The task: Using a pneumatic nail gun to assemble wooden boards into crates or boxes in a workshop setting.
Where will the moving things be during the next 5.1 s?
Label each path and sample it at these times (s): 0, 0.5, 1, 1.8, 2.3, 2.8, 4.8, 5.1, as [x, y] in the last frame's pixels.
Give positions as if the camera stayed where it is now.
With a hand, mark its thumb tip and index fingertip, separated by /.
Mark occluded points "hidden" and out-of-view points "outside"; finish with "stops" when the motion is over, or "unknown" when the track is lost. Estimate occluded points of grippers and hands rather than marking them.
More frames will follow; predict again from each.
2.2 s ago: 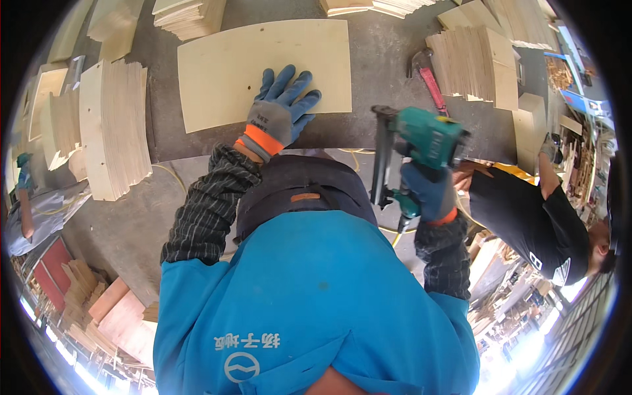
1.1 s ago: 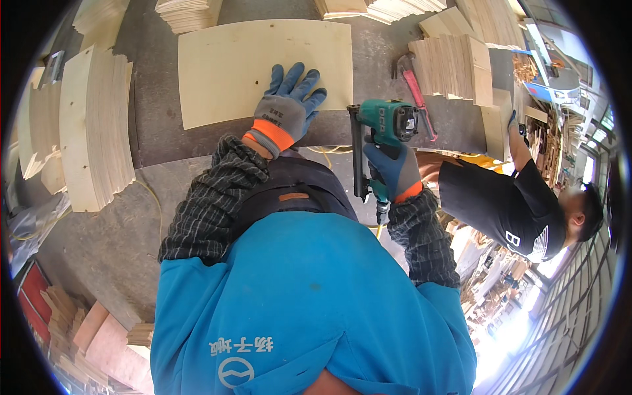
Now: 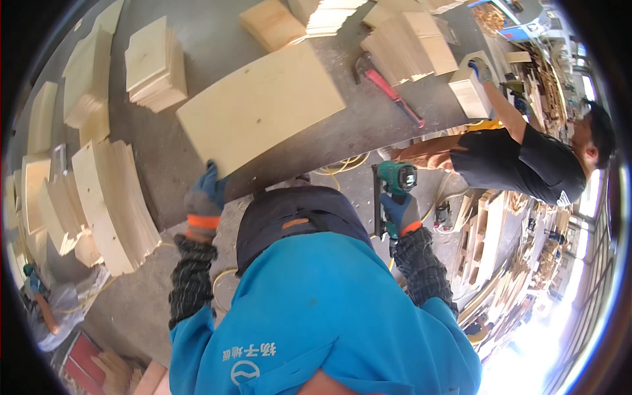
teal pneumatic nail gun: [394, 182] [383, 168] [289, 146] [280, 148] [365, 149] [375, 149] [364, 109] [376, 104]
plywood box: [261, 107] [276, 91] [268, 91] [267, 90] [267, 95] [276, 91] stops
left hand: [221, 179]/[213, 163] [247, 157]/[238, 142] [251, 154]/[242, 138] [255, 154]/[247, 135] [264, 153]/[248, 126] [295, 125]/[292, 110] stops
right hand: [381, 195]/[384, 197] [370, 188]/[371, 176] [286, 177]/[293, 174] [277, 174]/[282, 169] [351, 173]/[354, 169] [362, 170]/[364, 164] [356, 129]/[357, 128] [364, 121]/[366, 121]

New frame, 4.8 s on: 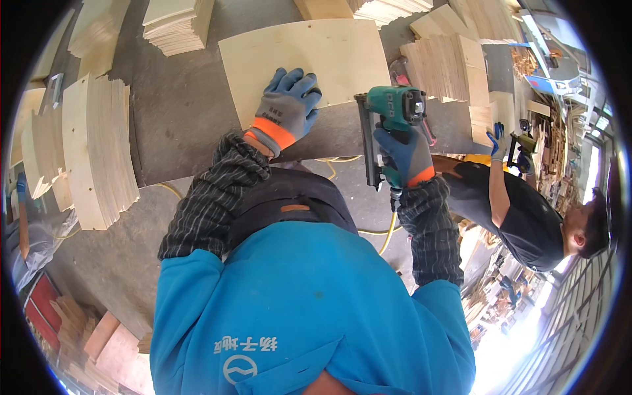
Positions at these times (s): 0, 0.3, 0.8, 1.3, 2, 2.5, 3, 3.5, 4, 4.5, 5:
teal pneumatic nail gun: [391, 116] [403, 114] [418, 114] [420, 115] [325, 126] [311, 127] [331, 125] [352, 122] [390, 130] [362, 144] [340, 155]
plywood box: [306, 67] [307, 67] [307, 66] [307, 67] [302, 67] [299, 65] [299, 65] [300, 65] [301, 68] [309, 67] [288, 109]
left hand: [313, 109]/[315, 95] [314, 109]/[315, 95] [313, 108]/[313, 97] [314, 108]/[314, 95] [260, 126]/[259, 102] [264, 123]/[263, 101] [263, 124]/[262, 101] [262, 123]/[261, 102] [260, 125]/[255, 102] [261, 40]/[248, 31] [240, 180]/[222, 150]
right hand: [377, 132]/[377, 132] [387, 127]/[388, 127] [402, 125]/[402, 126] [405, 129]/[407, 127] [312, 155]/[313, 146] [297, 156]/[300, 149] [316, 147]/[318, 148] [336, 142]/[338, 141] [371, 148]/[371, 149] [348, 162]/[351, 157] [332, 178]/[333, 170]

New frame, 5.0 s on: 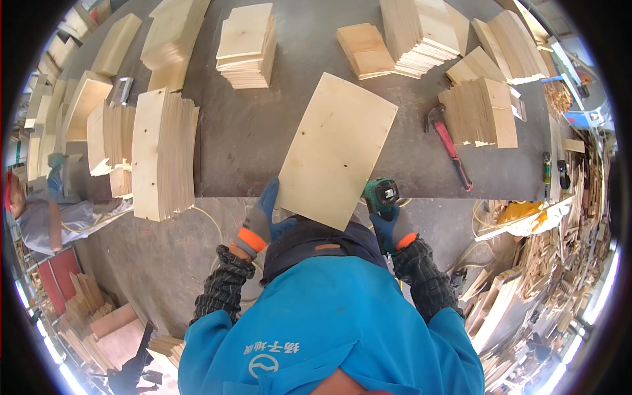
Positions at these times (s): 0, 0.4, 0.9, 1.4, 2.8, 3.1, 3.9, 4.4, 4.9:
teal pneumatic nail gun: [381, 196] [390, 160] [409, 150] [341, 181] [383, 179] [385, 178] [400, 179] [418, 198] [401, 205]
plywood box: [337, 149] [325, 133] [327, 109] [324, 107] [326, 111] [326, 111] [328, 113] [320, 123] [328, 123]
left hand: [289, 207]/[277, 178] [302, 203]/[290, 177] [309, 169]/[295, 147] [314, 173]/[301, 151] [313, 172]/[299, 150] [312, 172]/[297, 150] [311, 172]/[296, 149] [326, 206]/[321, 183] [264, 112]/[264, 90]
right hand: [372, 216]/[374, 209] [378, 176]/[382, 174] [395, 166]/[399, 167] [333, 207]/[338, 203] [367, 199]/[370, 194] [371, 199]/[374, 193] [386, 196]/[388, 193] [405, 212]/[407, 211] [389, 219]/[394, 214]

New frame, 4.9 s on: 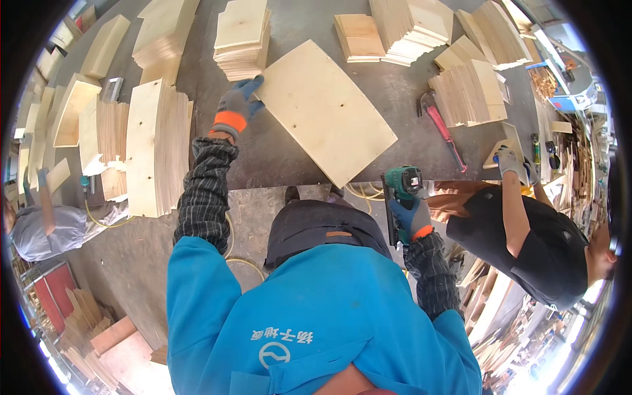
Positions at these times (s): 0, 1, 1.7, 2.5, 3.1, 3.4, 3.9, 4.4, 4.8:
teal pneumatic nail gun: [401, 187] [432, 170] [359, 156] [393, 162] [408, 160] [389, 156] [375, 159] stops
plywood box: [324, 111] [361, 104] stops
left hand: [260, 103]/[259, 81] [325, 154]/[316, 141] [325, 155]/[324, 141] [327, 158]/[322, 140] [351, 146]/[350, 131] [343, 151]/[349, 132] [330, 153]/[342, 128] [331, 154]/[343, 129] unknown
right hand: [391, 201]/[394, 197] [415, 187]/[416, 186] [349, 181]/[353, 181] [379, 184]/[379, 180] [393, 181]/[393, 175] [377, 178]/[379, 178] [365, 182]/[367, 178] stops

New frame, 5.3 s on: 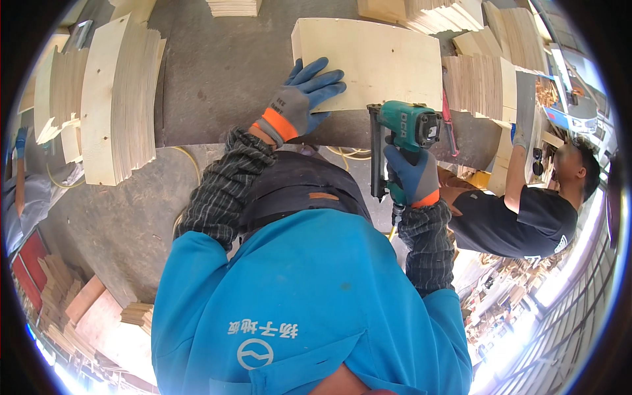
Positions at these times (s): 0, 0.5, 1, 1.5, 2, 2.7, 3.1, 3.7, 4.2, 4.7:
teal pneumatic nail gun: [406, 128] [410, 130] [422, 129] [447, 136] [436, 130] [453, 131] [451, 129] [404, 146] [337, 135] [369, 126]
plywood box: [369, 64] [370, 65] [371, 65] [372, 65] [368, 65] [368, 65] [368, 65] [371, 70] [321, 83] [317, 81]
left hand: [324, 112]/[344, 87] [323, 111]/[342, 87] [322, 110]/[340, 87] [355, 113]/[369, 84] [369, 106]/[384, 83] [369, 106]/[382, 84] [369, 106]/[382, 83] [335, 30]/[319, 12] [263, 106]/[249, 75] [267, 151]/[268, 120]
right hand: [387, 148]/[386, 146] [393, 150]/[393, 146] [405, 144]/[404, 144] [429, 148]/[428, 146] [421, 143]/[419, 143] [439, 141]/[437, 141] [439, 139]/[438, 141] [391, 156]/[393, 152] [332, 161]/[337, 156] [357, 144]/[360, 137]

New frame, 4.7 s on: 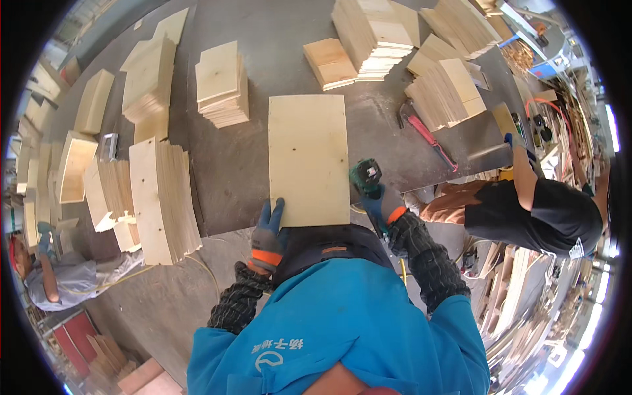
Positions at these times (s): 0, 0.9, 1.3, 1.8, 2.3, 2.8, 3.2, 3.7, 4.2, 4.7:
teal pneumatic nail gun: [366, 179] [378, 177] [353, 185] [353, 183] [372, 175] [372, 173] [372, 174] [370, 173] [381, 167] [383, 166]
plywood box: [308, 159] [316, 131] stops
left hand: [289, 224]/[281, 199] [319, 186]/[311, 162] stops
right hand: [361, 197]/[363, 191] [370, 201]/[370, 196] [347, 209]/[351, 207] [347, 207]/[349, 202] [363, 197]/[364, 193] [364, 196]/[366, 190] [365, 197]/[366, 192] [364, 197]/[367, 195] [374, 187]/[376, 185] [376, 187]/[377, 184]

